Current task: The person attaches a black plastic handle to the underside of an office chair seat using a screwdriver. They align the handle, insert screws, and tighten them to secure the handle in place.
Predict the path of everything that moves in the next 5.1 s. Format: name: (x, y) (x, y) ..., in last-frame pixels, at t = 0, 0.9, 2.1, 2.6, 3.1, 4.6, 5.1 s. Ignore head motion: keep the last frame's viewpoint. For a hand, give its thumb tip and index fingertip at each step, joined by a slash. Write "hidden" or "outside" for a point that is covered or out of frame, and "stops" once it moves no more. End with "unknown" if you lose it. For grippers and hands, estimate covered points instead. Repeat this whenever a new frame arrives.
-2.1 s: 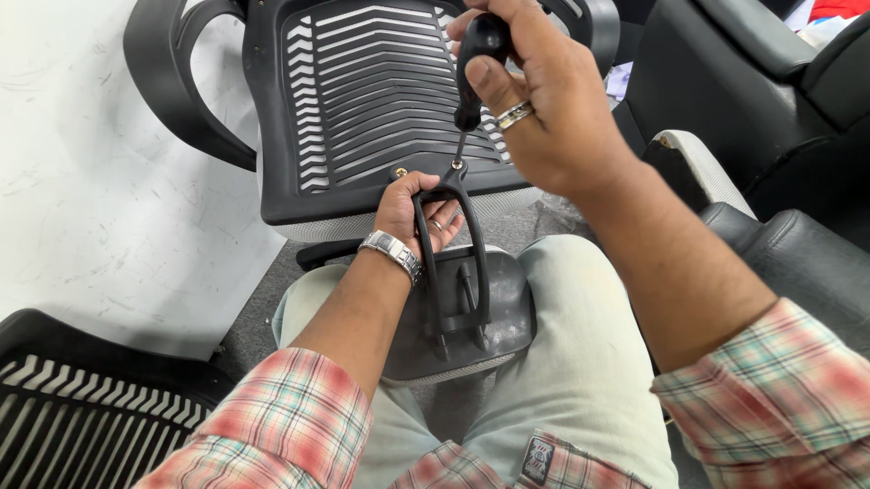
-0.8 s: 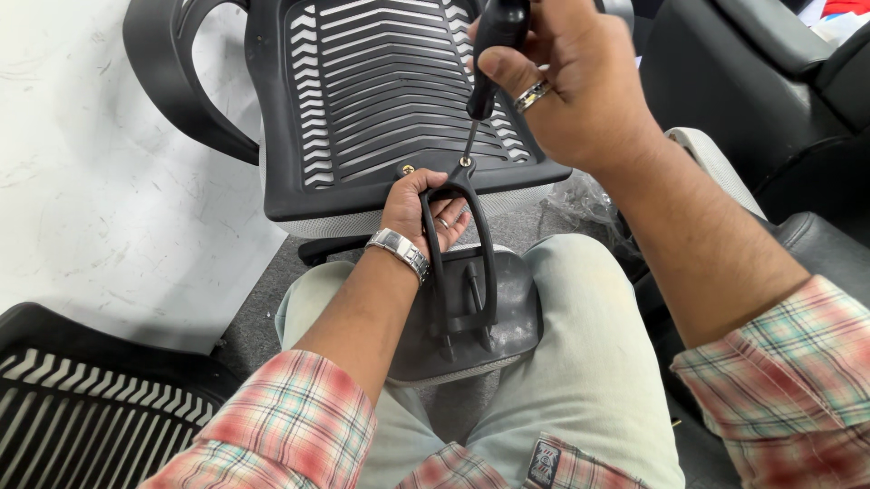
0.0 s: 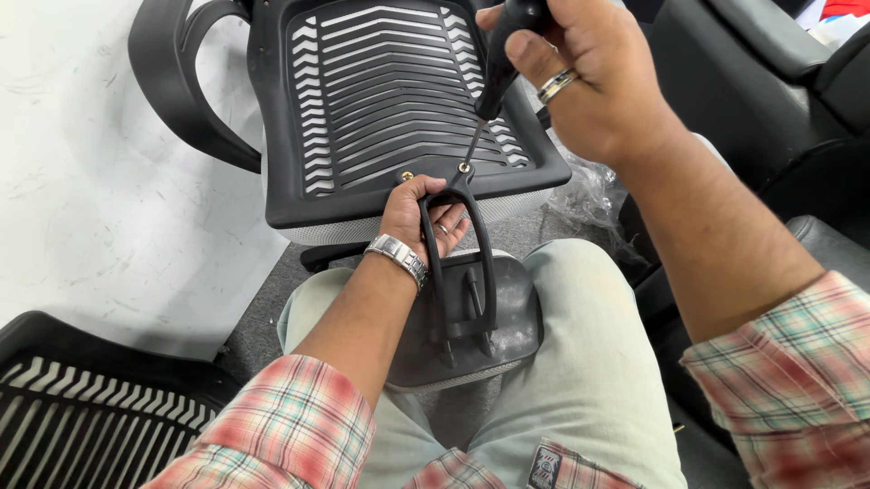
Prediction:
black-handled screwdriver: (499, 73) (491, 74) (486, 82) (493, 93) (493, 90) (483, 92) (482, 99)
right hand: (521, 40)/(509, 25) (475, 38)/(490, 14) (499, 54)/(487, 10) (453, 62)/(496, 33) (495, 69)/(491, 20) (448, 79)/(480, 24) (477, 83)/(469, 46)

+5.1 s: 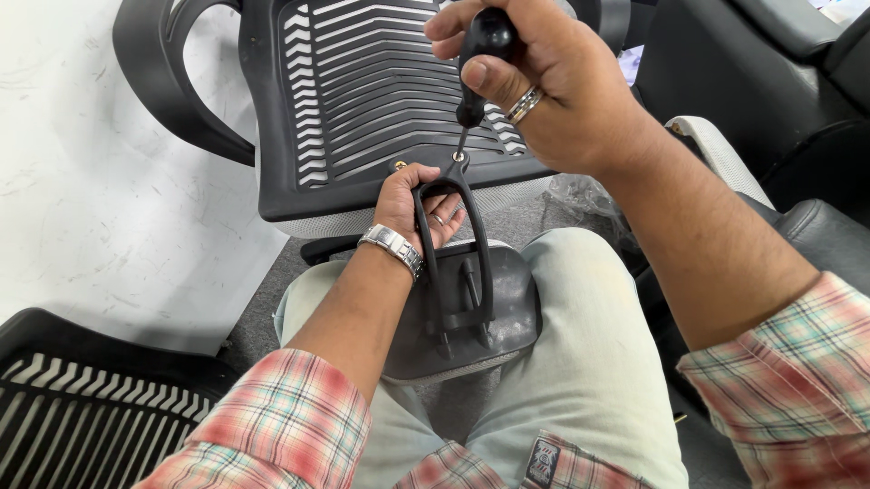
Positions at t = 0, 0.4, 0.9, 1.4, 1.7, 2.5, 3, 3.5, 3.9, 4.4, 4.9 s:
black-handled screwdriver: (474, 88) (474, 75) (476, 72) (474, 76) (480, 72) (475, 73) (484, 74) (484, 73) (479, 71) (481, 74) (486, 74)
right hand: (468, 71)/(460, 34) (467, 53)/(457, 3) (456, 31)/(483, 5) (476, 43)/(477, 25) (473, 30)/outside (470, 40)/outside (481, 29)/(471, 17) (478, 37)/(487, 10) (490, 37)/(485, 20) (506, 46)/(483, 29) (485, 35)/(502, 26)

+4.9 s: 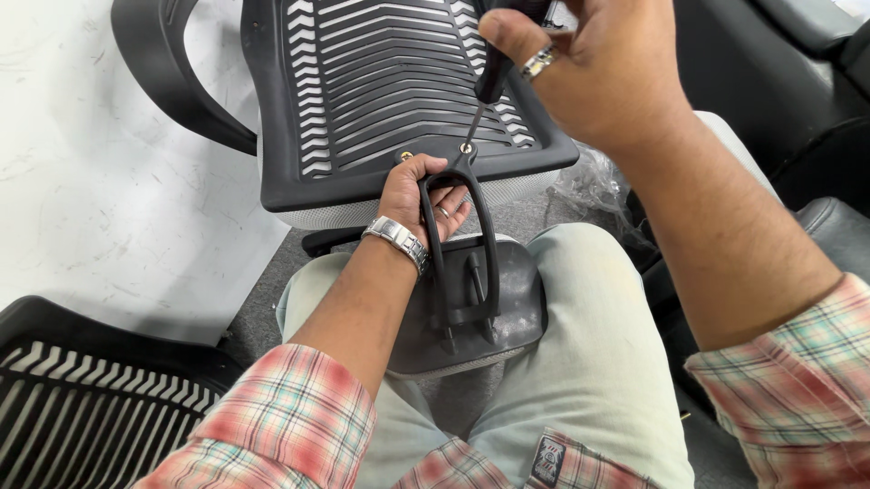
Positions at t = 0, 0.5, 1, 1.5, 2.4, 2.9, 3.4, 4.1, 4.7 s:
right hand: (497, 23)/(514, 14) (489, 32)/(487, 13) (490, 31)/(497, 15) (531, 5)/(525, 42) (523, 30)/(499, 41) (534, 10)/(544, 42) (532, 11)/(545, 48) (508, 46)/(513, 10) (537, 28)/(541, 21)

